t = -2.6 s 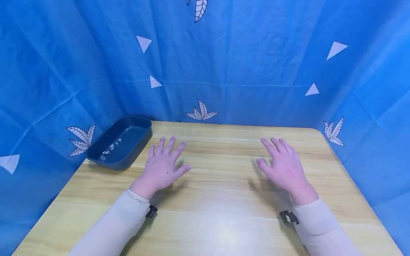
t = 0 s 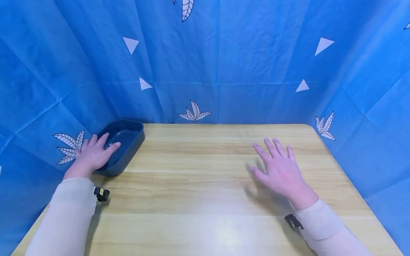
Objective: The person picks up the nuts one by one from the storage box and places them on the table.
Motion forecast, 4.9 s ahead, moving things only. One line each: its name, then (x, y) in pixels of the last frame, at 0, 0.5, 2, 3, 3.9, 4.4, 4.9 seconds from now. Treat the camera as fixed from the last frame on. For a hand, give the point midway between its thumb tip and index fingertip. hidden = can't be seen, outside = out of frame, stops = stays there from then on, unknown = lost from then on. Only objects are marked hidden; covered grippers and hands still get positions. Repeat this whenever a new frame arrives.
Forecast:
dark blue plastic storage box: (117, 146) (117, 146) (123, 147) (128, 148) (151, 156) (168, 162) (180, 169)
small silver hex nut: hidden hidden (118, 148) (122, 150) (144, 156) (159, 161) (170, 167)
silver hex nut: hidden hidden (112, 162) (118, 165) (140, 172) (154, 178) (166, 185)
left hand: (108, 138) (103, 139) (97, 141) (103, 145) (126, 150) (143, 156) (157, 158)

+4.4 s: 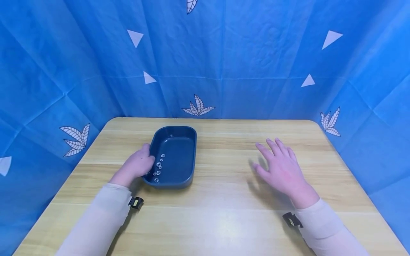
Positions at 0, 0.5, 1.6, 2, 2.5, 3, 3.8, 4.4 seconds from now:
dark blue plastic storage box: (172, 156) (184, 163) (209, 169) stops
small silver hex nut: (163, 156) (174, 161) (195, 167) stops
silver hex nut: (158, 172) (170, 179) (194, 187) stops
left hand: (147, 150) (161, 152) (184, 156) (187, 151) (186, 146) stops

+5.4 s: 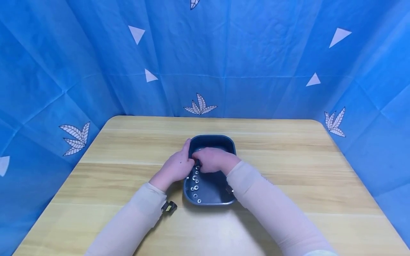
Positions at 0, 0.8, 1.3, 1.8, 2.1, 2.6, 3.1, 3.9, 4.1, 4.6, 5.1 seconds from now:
small silver hex nut: (198, 168) hidden hidden (200, 156) (203, 151) (211, 146) (224, 140) (249, 135) (247, 140) (246, 147) (244, 150)
right hand: (194, 166) (196, 168) (197, 166) (201, 159) (204, 154) (211, 148) (225, 140) (250, 136) (248, 141) (246, 149) (246, 151)

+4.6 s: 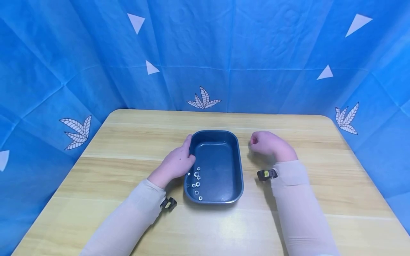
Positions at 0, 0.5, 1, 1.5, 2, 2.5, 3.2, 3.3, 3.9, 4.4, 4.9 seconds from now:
right hand: (251, 147) (250, 148) (249, 148) (248, 148) (246, 144) (246, 138) (217, 136) (211, 139) (192, 166) (198, 183) (199, 183)

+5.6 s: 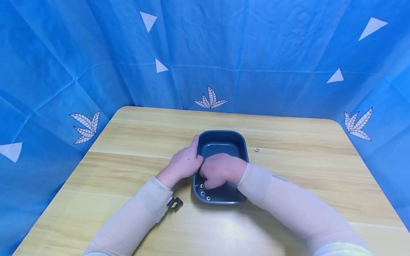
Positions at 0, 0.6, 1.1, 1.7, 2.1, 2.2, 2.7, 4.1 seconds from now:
silver hex nut: hidden (206, 168) (209, 159) (221, 152) (229, 143) (232, 144) (242, 140) (264, 133)
right hand: (206, 183) (209, 171) (211, 161) (224, 154) (224, 144) (226, 143) (239, 141) (261, 134)

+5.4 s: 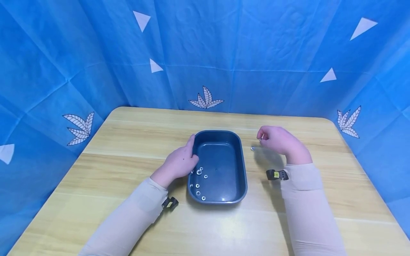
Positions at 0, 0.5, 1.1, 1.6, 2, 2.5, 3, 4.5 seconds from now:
silver hex nut: (260, 139) (260, 144) (259, 146) (257, 147) (256, 149) (257, 148) (256, 150) hidden
right hand: (259, 140) (258, 145) (257, 148) (256, 149) (256, 148) (256, 148) (256, 146) (242, 142)

